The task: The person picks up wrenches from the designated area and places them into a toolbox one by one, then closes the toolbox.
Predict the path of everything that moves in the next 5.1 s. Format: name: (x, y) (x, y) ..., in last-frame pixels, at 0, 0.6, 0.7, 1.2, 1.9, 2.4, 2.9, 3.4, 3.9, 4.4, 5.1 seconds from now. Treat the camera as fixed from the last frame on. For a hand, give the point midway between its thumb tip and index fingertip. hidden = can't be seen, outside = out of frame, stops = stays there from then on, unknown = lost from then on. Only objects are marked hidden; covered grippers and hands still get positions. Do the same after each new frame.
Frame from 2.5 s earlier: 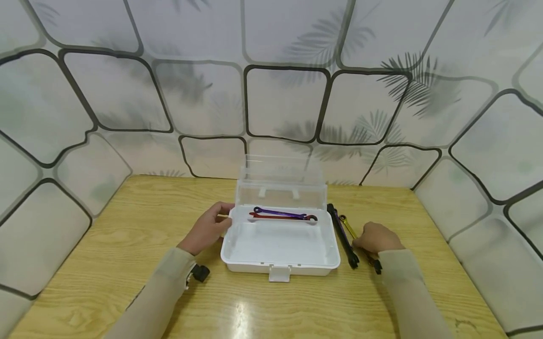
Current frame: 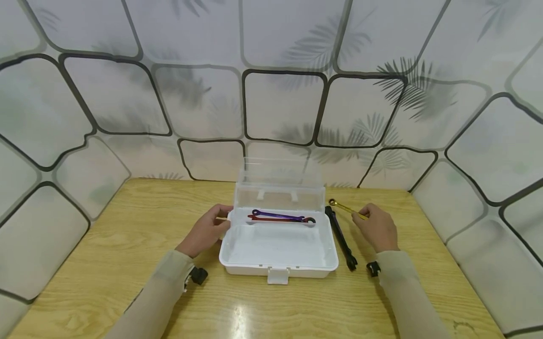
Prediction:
gold wrench: (349, 209) (349, 208) (349, 208) (350, 205) (353, 200) (353, 197) (348, 200) (344, 201) (339, 205) (336, 207) (333, 209)
right hand: (355, 216) (356, 215) (356, 215) (357, 212) (360, 208) (359, 204) (355, 207) (351, 208) (346, 210) (343, 212) (342, 214)

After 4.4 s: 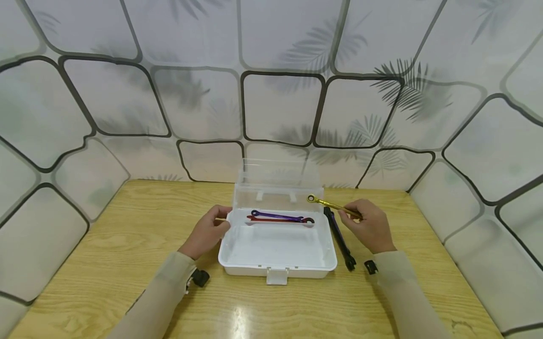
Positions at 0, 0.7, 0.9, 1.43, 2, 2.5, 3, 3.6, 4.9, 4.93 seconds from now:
gold wrench: (334, 207) (332, 209) (330, 209) (328, 210) (325, 212) (324, 214) (322, 214) (321, 212) stops
right hand: (342, 212) (340, 214) (339, 215) (336, 215) (333, 217) (332, 218) (331, 218) (329, 218) (326, 216) (325, 216)

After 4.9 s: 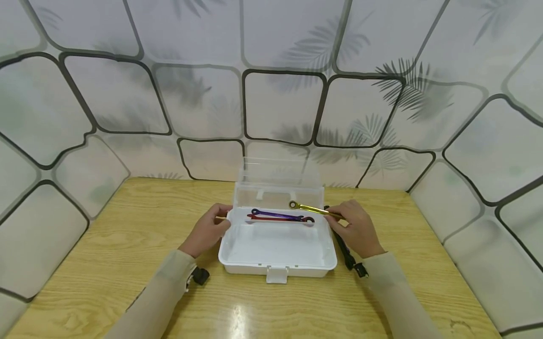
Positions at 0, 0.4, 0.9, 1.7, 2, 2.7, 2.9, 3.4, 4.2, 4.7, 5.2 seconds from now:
gold wrench: (317, 210) (310, 211) (291, 211) (282, 213) stops
right hand: (326, 215) (318, 216) (300, 214) (295, 215) (297, 215) (341, 210) (343, 221) (344, 239) (346, 244) (355, 246) (355, 245)

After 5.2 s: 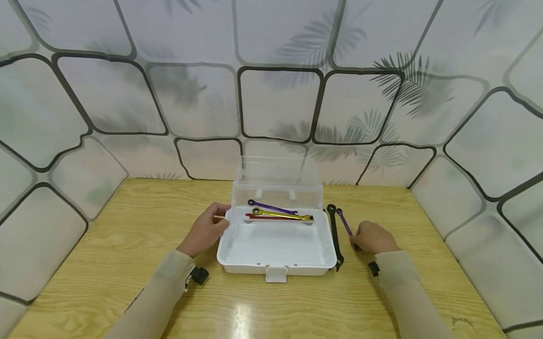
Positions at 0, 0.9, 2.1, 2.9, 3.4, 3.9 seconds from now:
purple wrench: (348, 228) (347, 228) (353, 214) stops
right hand: (355, 243) (354, 244) (358, 220) (355, 223) stops

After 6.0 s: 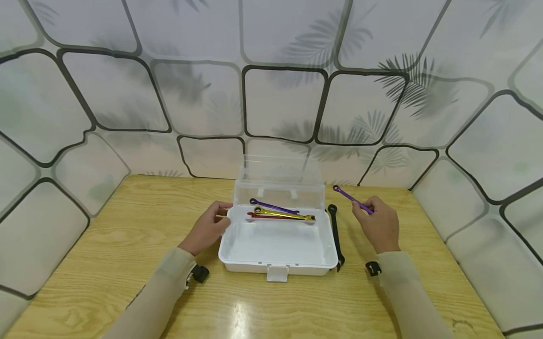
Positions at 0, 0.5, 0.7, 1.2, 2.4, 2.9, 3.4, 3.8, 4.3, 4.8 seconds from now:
purple wrench: (353, 200) (353, 199) (355, 197) (354, 197) (344, 201) (341, 204) (333, 207) (324, 208) (302, 207) (287, 210)
right hand: (357, 208) (358, 207) (358, 205) (358, 204) (350, 208) (347, 211) (339, 214) (331, 214) (306, 212) (292, 213)

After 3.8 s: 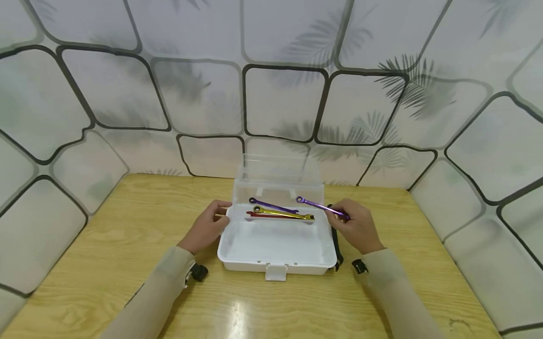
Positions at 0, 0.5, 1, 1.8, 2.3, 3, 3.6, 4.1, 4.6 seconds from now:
purple wrench: (323, 207) (301, 206) (287, 209) (283, 213) stops
right hand: (330, 214) (305, 211) (291, 213) (293, 216) (295, 217) (336, 214) (339, 247) stops

